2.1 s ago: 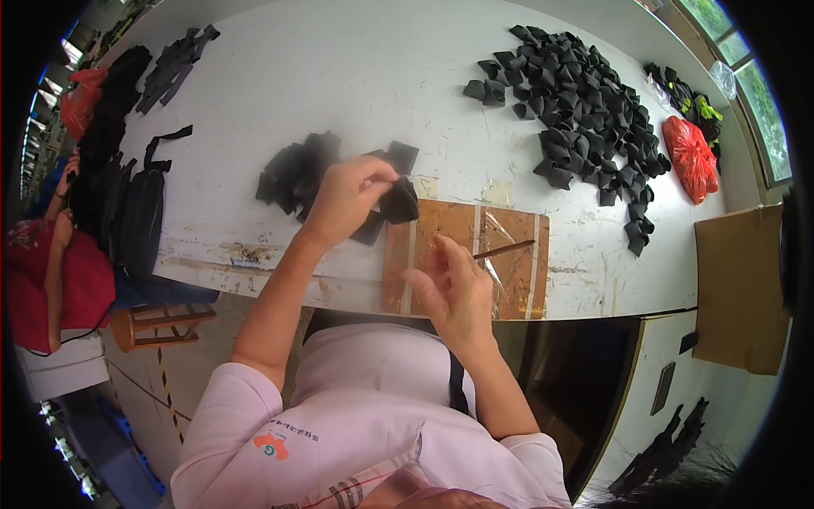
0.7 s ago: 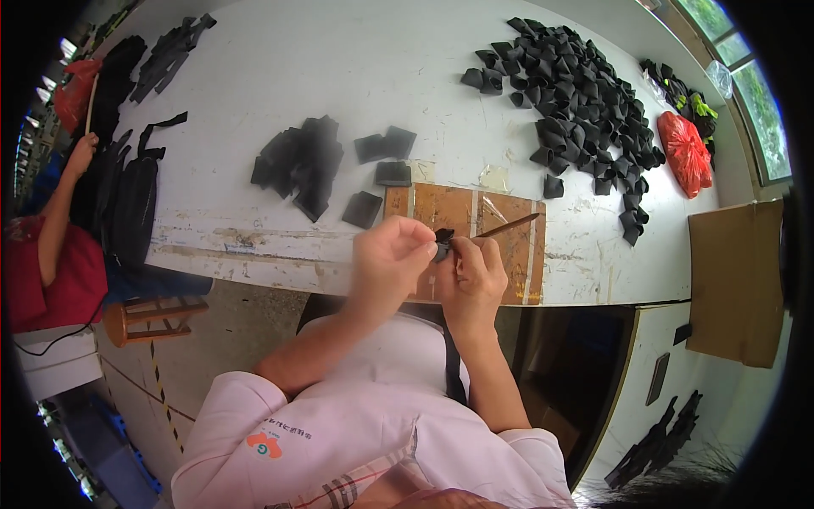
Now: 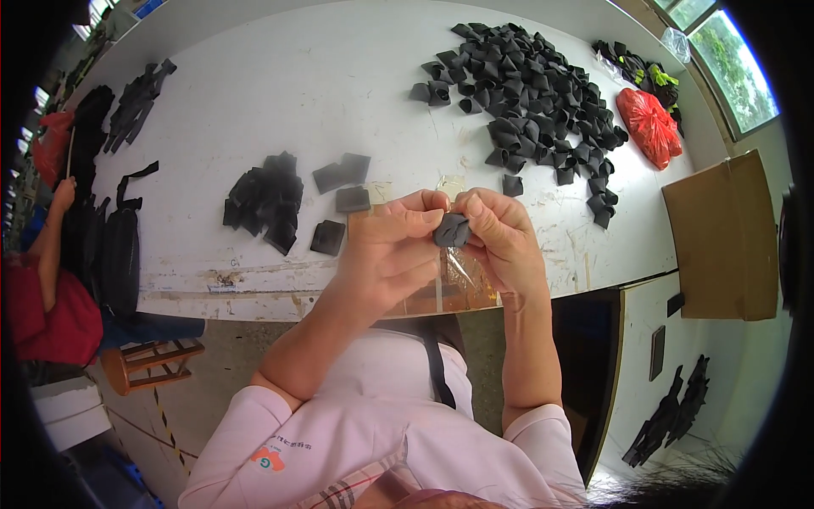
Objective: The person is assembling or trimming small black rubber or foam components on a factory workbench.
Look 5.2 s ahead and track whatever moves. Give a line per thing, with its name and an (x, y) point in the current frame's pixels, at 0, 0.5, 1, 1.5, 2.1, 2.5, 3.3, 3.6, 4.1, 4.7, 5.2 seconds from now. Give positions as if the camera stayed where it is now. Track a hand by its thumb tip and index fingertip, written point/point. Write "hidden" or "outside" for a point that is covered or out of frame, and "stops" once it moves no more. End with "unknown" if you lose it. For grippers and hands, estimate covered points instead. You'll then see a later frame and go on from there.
small black fabric corner piece: (355, 168) (355, 168) (355, 168) hidden hidden hidden (424, 244) (424, 255) (451, 244) (461, 237) (438, 228)
left hand: (425, 220)/(439, 206) (446, 231)/(455, 220) (404, 217)/(414, 214) (423, 234)/(426, 236) (361, 164)/(352, 158) (370, 165)/(364, 158) (417, 263)/(415, 260) (406, 256)/(404, 241) (420, 236)/(430, 210) (455, 233)/(458, 217) (401, 214)/(409, 208)
right hand: (472, 203)/(462, 232) (448, 249)/(468, 220) (451, 241)/(460, 229) (463, 237)/(469, 232) (460, 254)/(449, 258) (416, 280)/(412, 280) (427, 267)/(433, 259) (431, 263)/(436, 254) (479, 220)/(468, 248) (463, 239)/(474, 216) (458, 242)/(460, 227)

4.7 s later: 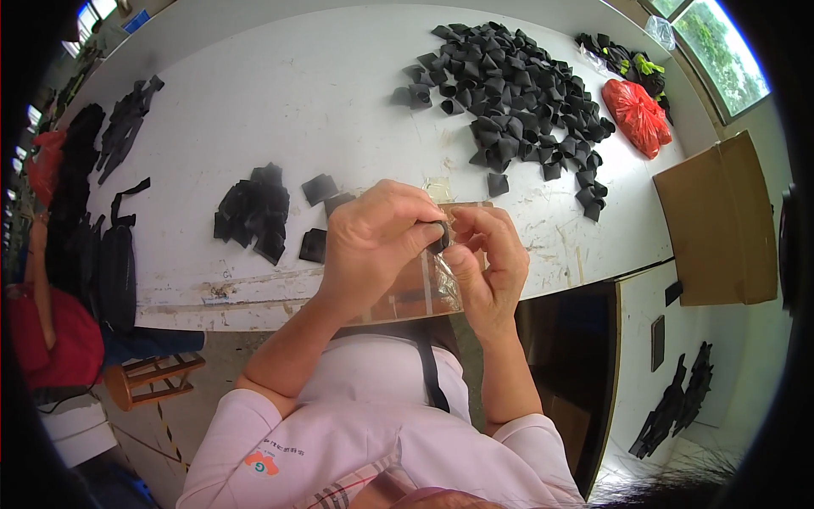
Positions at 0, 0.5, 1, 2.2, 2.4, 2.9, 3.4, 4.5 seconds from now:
small black fabric corner piece: (439, 237) (417, 229) (422, 227) hidden hidden hidden hidden hidden
small black fabric corner piece: (319, 190) (319, 190) (319, 190) (404, 287) (406, 295) (397, 260) (416, 276) (431, 235)
left hand: (434, 233)/(436, 217) (379, 217)/(388, 211) (421, 233)/(420, 220) (365, 276)/(372, 258) (382, 280)/(388, 278) (391, 282)/(389, 271) (394, 269)/(398, 259) (422, 228)/(432, 205)
right hand: (443, 239)/(454, 216) (441, 243)/(441, 227) (438, 244)/(441, 232) (407, 259)/(398, 259) (408, 269)/(400, 269) (402, 279)/(406, 271) (432, 263)/(424, 279) (435, 209)/(428, 237)

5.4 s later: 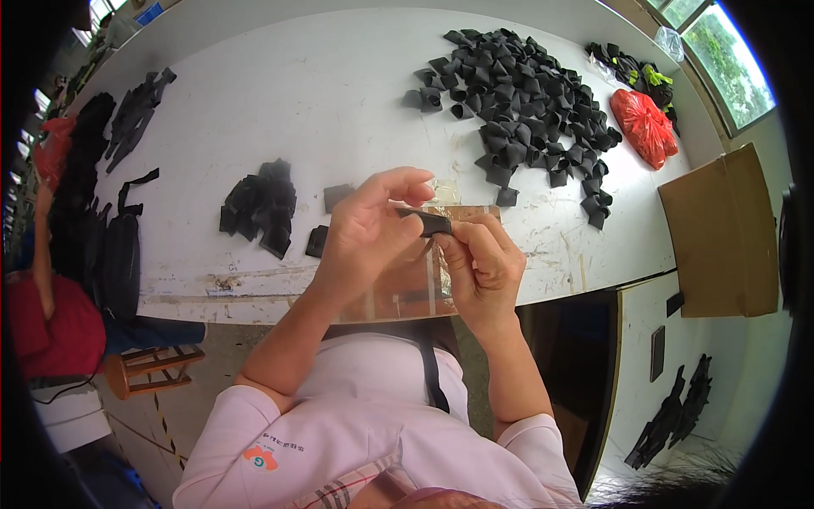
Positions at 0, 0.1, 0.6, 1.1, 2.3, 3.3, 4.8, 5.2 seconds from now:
small black fabric corner piece: (429, 224) (435, 228) (459, 246) (416, 268) hidden hidden hidden hidden
small black fabric corner piece: (338, 197) (338, 197) (338, 197) (338, 197) (391, 265) (392, 266) (422, 219) (424, 229)
left hand: (419, 216)/(426, 208) (425, 225)/(432, 214) (419, 284)/(410, 248) (404, 281)/(401, 275) (373, 255)/(384, 245) (386, 285)/(383, 279) (383, 202)/(397, 204) (423, 234)/(425, 224)
right hand: (443, 242)/(448, 235) (442, 240)/(448, 235) (469, 262)/(462, 280) (418, 292)/(431, 279) (382, 267)/(386, 258) (401, 290)/(404, 279) (434, 242)/(449, 229) (438, 250)/(447, 240)

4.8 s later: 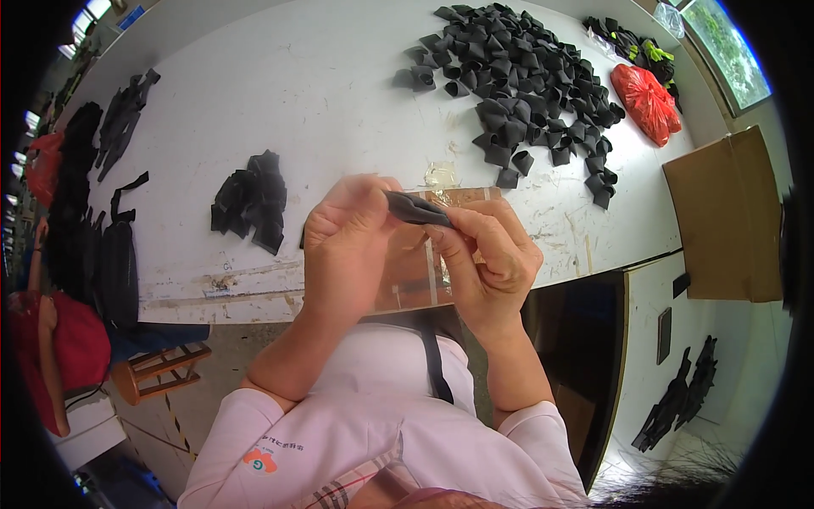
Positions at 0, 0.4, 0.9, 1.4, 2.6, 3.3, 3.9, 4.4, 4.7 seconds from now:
small black fabric corner piece: (417, 210) (414, 220) (439, 212) (454, 251) hidden hidden hidden hidden hidden
small black fabric corner piece: (312, 235) (312, 235) (312, 235) (312, 235) (373, 262) (403, 306) (392, 277) (399, 273) (407, 275)
left hand: (373, 194)/(389, 195) (420, 224)/(422, 213) (417, 232)/(424, 217) (449, 260)/(440, 247) (374, 274)/(376, 263) (395, 300)/(397, 296) (386, 290)/(387, 285) (392, 270)/(388, 258) (397, 262)/(401, 252)
right hand: (431, 232)/(446, 219) (437, 240)/(445, 229) (469, 224)/(470, 236) (481, 265)/(456, 276) (396, 269)/(392, 267) (419, 284)/(421, 292) (407, 278)/(419, 269) (421, 271)/(425, 266) (435, 264)/(432, 278)

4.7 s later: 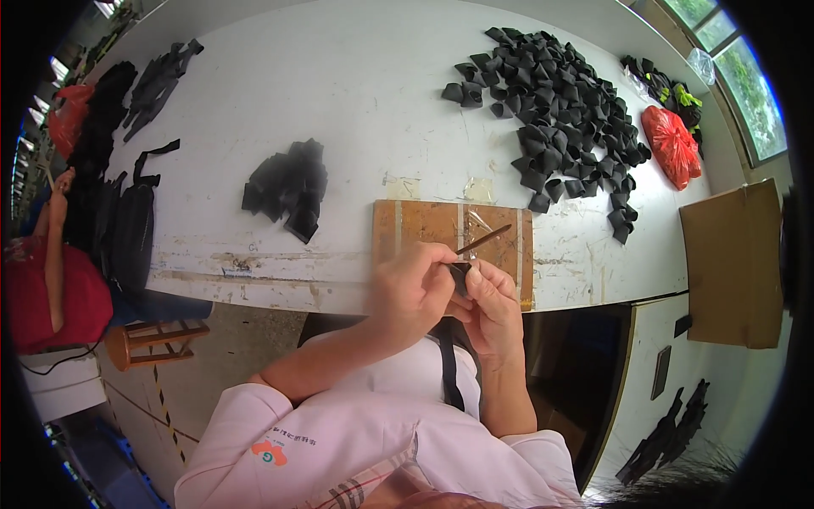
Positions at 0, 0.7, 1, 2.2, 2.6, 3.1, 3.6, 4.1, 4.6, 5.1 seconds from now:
small black fabric corner piece: (459, 277) (499, 242) (490, 219) hidden hidden hidden hidden hidden hidden hidden
bunch of black fabric pieces: (303, 213) (303, 213) (303, 213) (303, 213) (285, 207) (376, 215) (372, 236) (372, 236) (320, 213) (330, 212)
bunch of black fabric pieces: (304, 163) (304, 163) (304, 163) (304, 163) (304, 163) (304, 163) (326, 151) (413, 178) (396, 210) (389, 198)
left hand: (441, 266)/(448, 257) (500, 233)/(515, 209) (458, 201)/(468, 200) (357, 199)/(338, 179) (314, 179)/(309, 175) (378, 240)/(381, 226) (327, 153)/(313, 134) (407, 193)/(399, 186) (386, 230)/(363, 194) (376, 223)/(372, 219)
right hand: (480, 272)/(474, 285) (516, 231)/(509, 218) (489, 244)/(505, 231) (565, 192)/(537, 196) (493, 243)/(491, 255) (485, 247)/(486, 253) stops

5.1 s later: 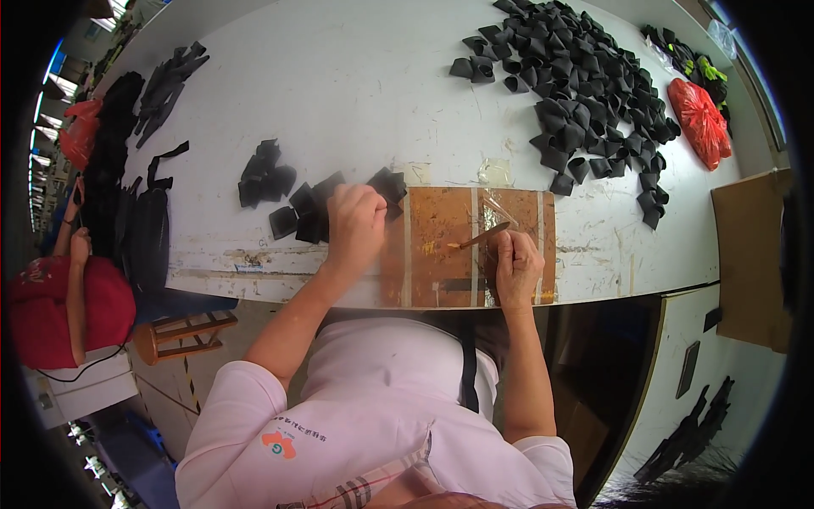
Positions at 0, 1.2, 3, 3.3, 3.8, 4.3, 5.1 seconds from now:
small black fabric corner piece: hidden (444, 277) (495, 232) (474, 214) (484, 197) hidden hidden
left hand: (384, 212)/(379, 208) (429, 277)/(430, 272) (482, 217)/(493, 199) (435, 193)/(451, 193) (455, 197)/(454, 194) (385, 187)/(377, 181) (383, 228)/(391, 223)
right hand: (505, 234)/(505, 239) (451, 264)/(448, 258) (480, 248)/(509, 216) (494, 233)/(508, 222) (536, 213)/(537, 214) (458, 263)/(451, 273) (427, 220)/(418, 224)

